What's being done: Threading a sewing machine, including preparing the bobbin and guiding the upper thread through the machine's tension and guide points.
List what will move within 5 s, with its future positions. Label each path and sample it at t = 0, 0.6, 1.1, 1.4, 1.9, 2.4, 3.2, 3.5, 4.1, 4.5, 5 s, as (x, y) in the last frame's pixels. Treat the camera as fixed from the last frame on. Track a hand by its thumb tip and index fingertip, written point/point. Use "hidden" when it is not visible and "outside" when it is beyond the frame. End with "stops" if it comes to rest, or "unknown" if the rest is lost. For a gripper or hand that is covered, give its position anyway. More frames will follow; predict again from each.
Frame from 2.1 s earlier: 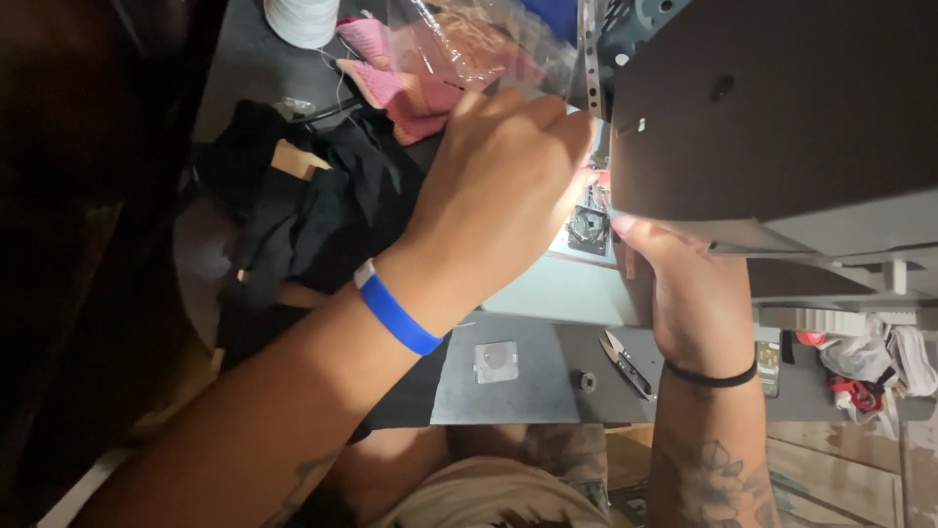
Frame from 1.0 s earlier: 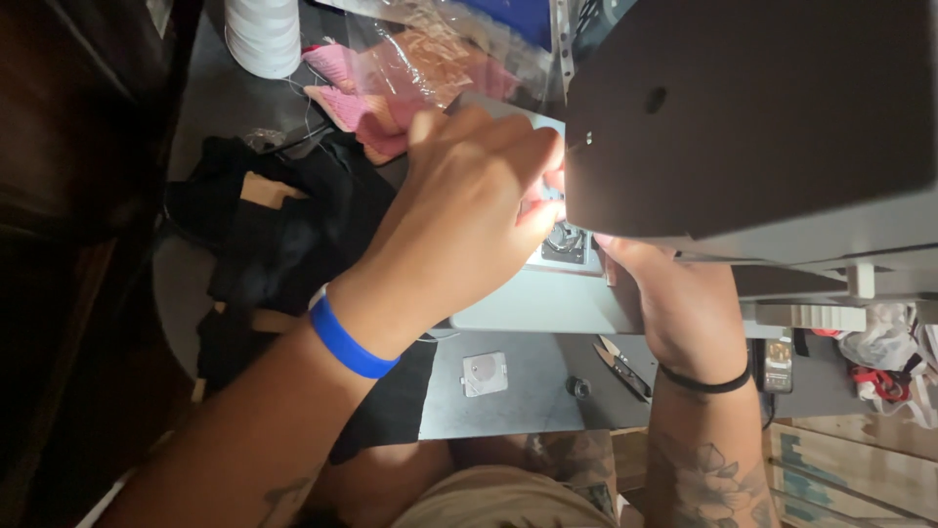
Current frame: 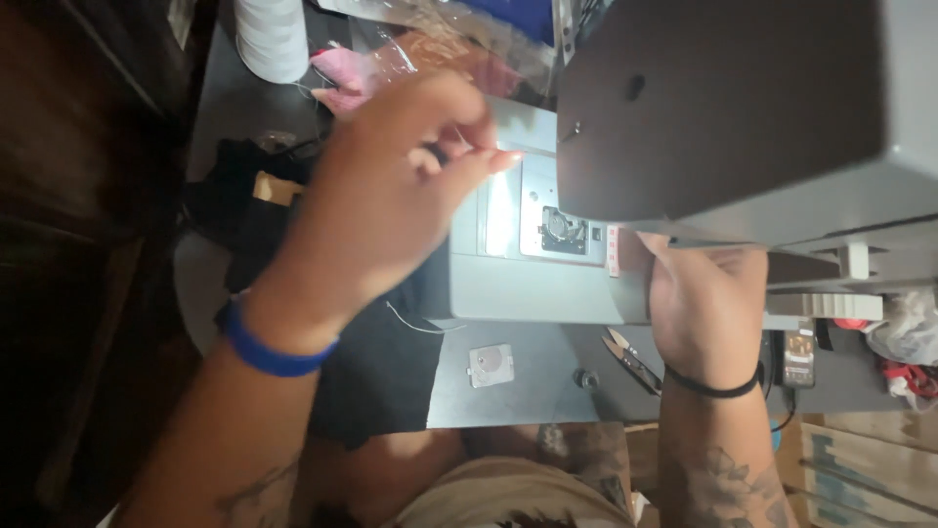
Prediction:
small bobbin with black thread: (588, 378) (588, 378) (588, 378) (588, 378) (588, 378) (588, 378) (588, 378) (588, 378) (784, 485) (792, 462) (639, 354)
left hand: (501, 148)/(477, 151) (263, 161)/(255, 156) (387, 361)/(357, 357) (348, 236)/(320, 251) (581, 233)/(501, 239) (438, 199)/(444, 230) (253, 307)/(231, 274) (333, 356)/(338, 339) outside/(707, 417) (755, 514)/(751, 509) (611, 406)/(616, 392)
right hand: (629, 235)/(672, 257) (663, 267)/(675, 253) (530, 291)/(541, 240) (570, 299)/(565, 273) outside/(526, 516) (645, 454)/(639, 448) outside (591, 426)/(629, 366) (752, 491)/(916, 463) (763, 487)/(847, 437) (619, 365)/(649, 328)

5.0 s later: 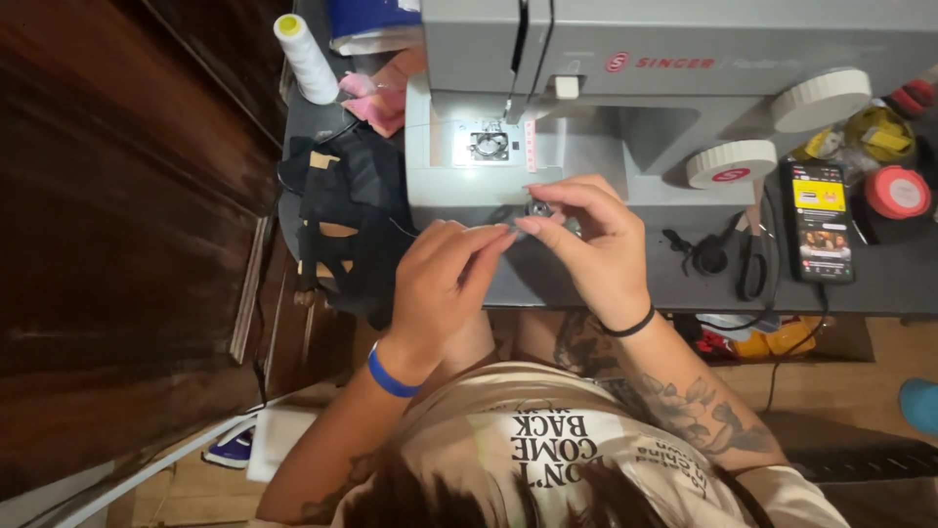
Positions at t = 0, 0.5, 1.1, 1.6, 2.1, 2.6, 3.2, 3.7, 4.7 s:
small bobbin with black thread: (538, 210) (530, 173) (613, 262) (596, 272) (578, 266) (569, 266) (559, 264) (555, 241) (546, 193)
clear plastic bobbin cover plate: (474, 260) (474, 260) (481, 276) (512, 205) (527, 178) (531, 177) stops
left hand: (507, 239)/(508, 228) (476, 187)/(471, 186) (490, 313)/(487, 275) (494, 196)/(497, 181) (514, 167)/(519, 152) (531, 213)/(533, 172) (552, 282)/(550, 231) (522, 256)/(516, 245) (485, 196)/(487, 183)
right hand: (520, 217)/(536, 187) (512, 179)/(535, 162) (590, 265)/(626, 255) (582, 276)/(609, 261) (567, 275)/(583, 257) (561, 275)/(574, 257) (551, 277)/(566, 255) (519, 259)/(525, 232) (533, 197)/(549, 173)

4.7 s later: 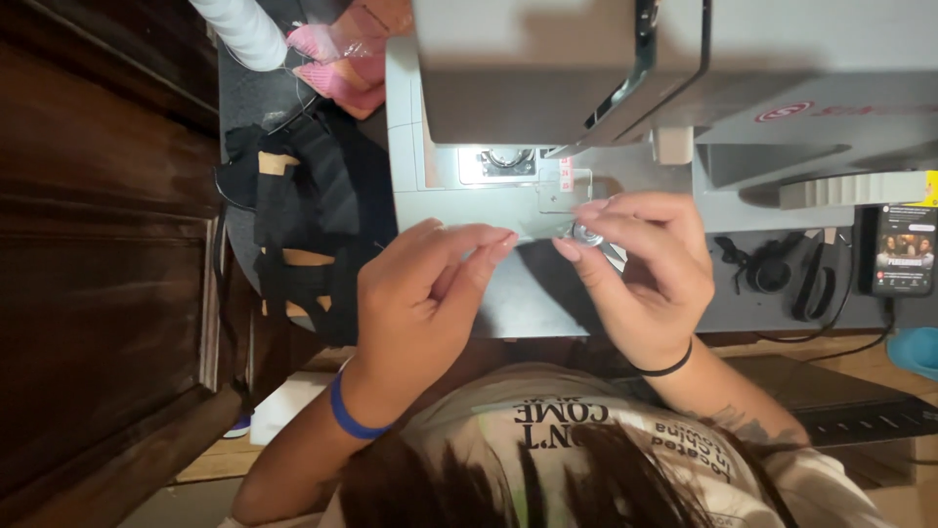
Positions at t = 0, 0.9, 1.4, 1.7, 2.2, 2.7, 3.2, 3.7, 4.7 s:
small bobbin with black thread: (586, 233) (576, 262) (557, 253) (559, 240) (562, 210) (587, 170) (621, 179) (633, 309) (628, 320)
clear plastic bobbin cover plate: (564, 191) (564, 191) (564, 191) (564, 191) (564, 191) (564, 191) (564, 191) (564, 191) (555, 237)
left hand: (504, 248)/(507, 230) (490, 248)/(508, 229) (486, 210)/(491, 207) (478, 206)/(491, 207) (472, 194)/(482, 190) (483, 200)/(494, 195) (516, 205)/(523, 205) (538, 265)/(529, 212) (539, 248)/(555, 232)
right hand: (566, 234)/(593, 206) (567, 266)/(569, 277) (550, 259)/(566, 252) (552, 253)/(567, 250) (545, 223)/(569, 193) (573, 188)/(607, 162) (611, 187)/(629, 175) (621, 323)/(633, 292) (621, 331)/(625, 306)

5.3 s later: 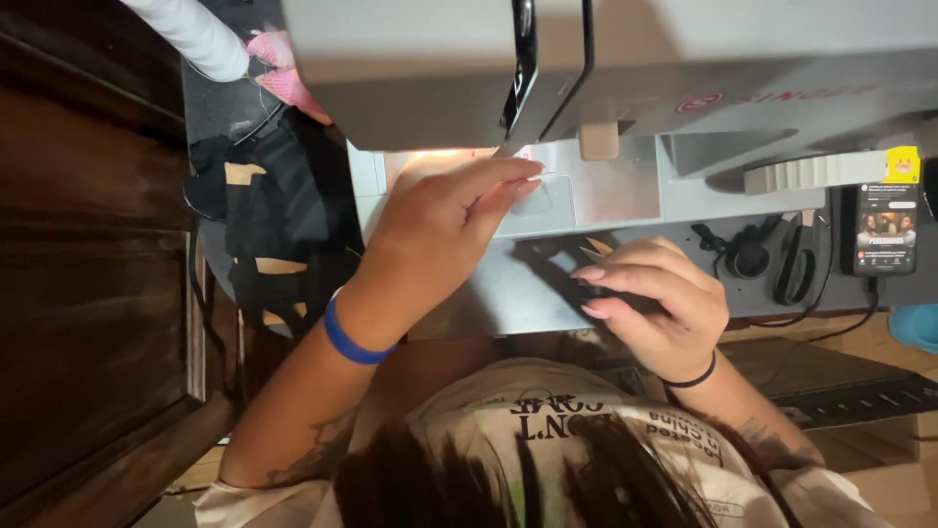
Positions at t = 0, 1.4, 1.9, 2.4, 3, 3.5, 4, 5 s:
small bobbin with black thread: (591, 289) (533, 319) (569, 289) (579, 271) (534, 285) (504, 285) hidden hidden
left hand: (521, 185)/(536, 178) (513, 320)/(515, 318) (513, 333)/(512, 330) (521, 352)/(524, 332) (522, 316)/(529, 261) (522, 293)/(517, 262) (493, 275)/(505, 250) (551, 359)/(548, 357)
right hand: (584, 307)/(591, 282) (530, 329)/(545, 320) (563, 305)/(572, 299) (584, 289)/(600, 254) (559, 281)/(532, 214) (570, 291)/(575, 220) (584, 301)/(590, 284) (553, 314)/(554, 291)

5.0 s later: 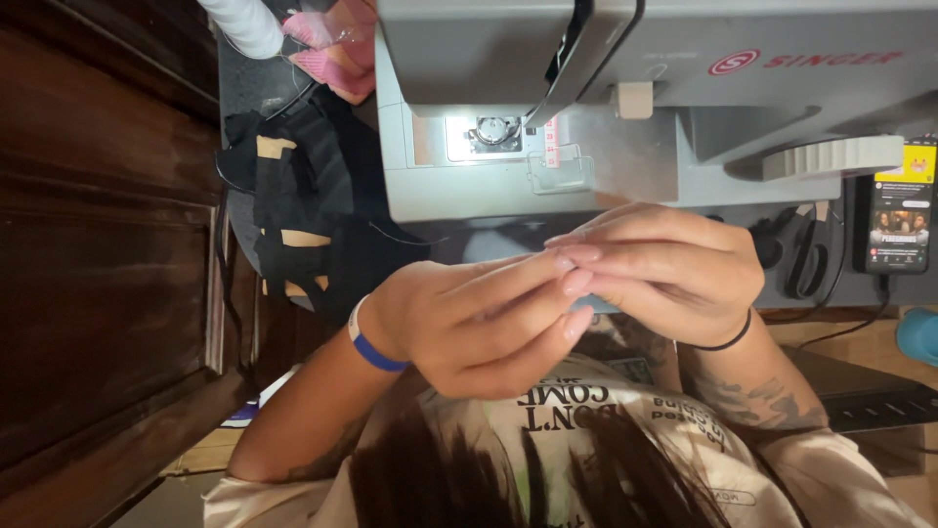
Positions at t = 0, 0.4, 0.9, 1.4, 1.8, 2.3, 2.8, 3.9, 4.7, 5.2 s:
small bobbin with black thread: hidden (582, 292) (589, 307) (578, 285) (582, 283) (504, 150) (480, 124) stops
left hand: (572, 320)/(570, 316) (567, 314)/(589, 255) (546, 312)/(554, 308) (516, 276)/(523, 270) (514, 277)/(518, 265) (465, 160)/(456, 174) (467, 137)/(455, 136) (476, 150)/(462, 158) (440, 129)/(448, 132) (503, 183)/(497, 187)
right hand: (574, 280)/(577, 255) (592, 304)/(590, 280) (599, 319)/(600, 305) (573, 316)/(578, 293) (581, 307)/(591, 286) (511, 165)/(513, 151) (497, 130)/(511, 130) (524, 149)/(522, 131) (579, 153)/(527, 135) (582, 159)/(518, 124)

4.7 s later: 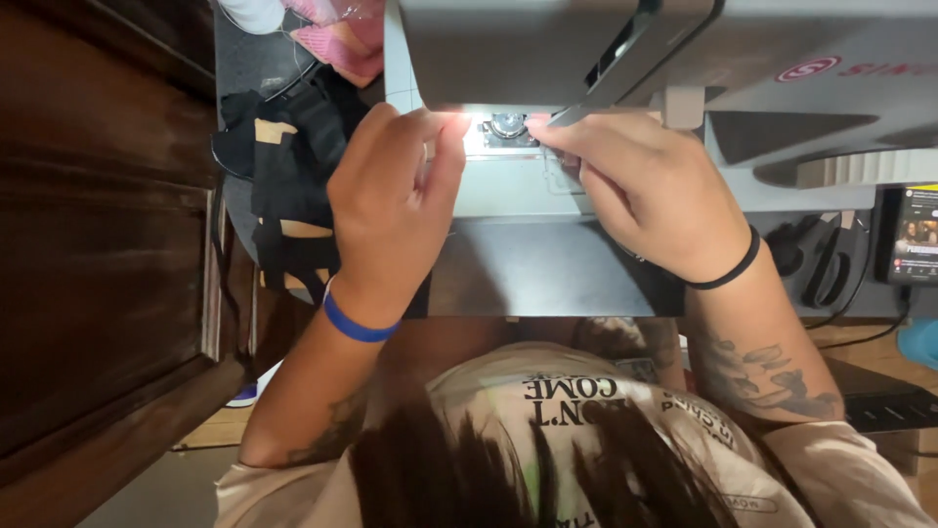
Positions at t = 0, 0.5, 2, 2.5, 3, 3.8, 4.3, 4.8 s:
left hand: (453, 123)/(461, 127) (518, 183)/(511, 187) (496, 155)/(498, 158) (497, 152)/(505, 155) (458, 134)/(458, 156) (410, 81)/(404, 99) (410, 63)/(396, 86) (399, 52)/(386, 70)
right hand: (600, 153)/(546, 131) (602, 159)/(536, 120) (573, 153)/(522, 121) (574, 156)/(504, 124) (575, 155)/(529, 125) (600, 147)/(529, 124) (594, 148)/(541, 125) (583, 152)/(537, 127)

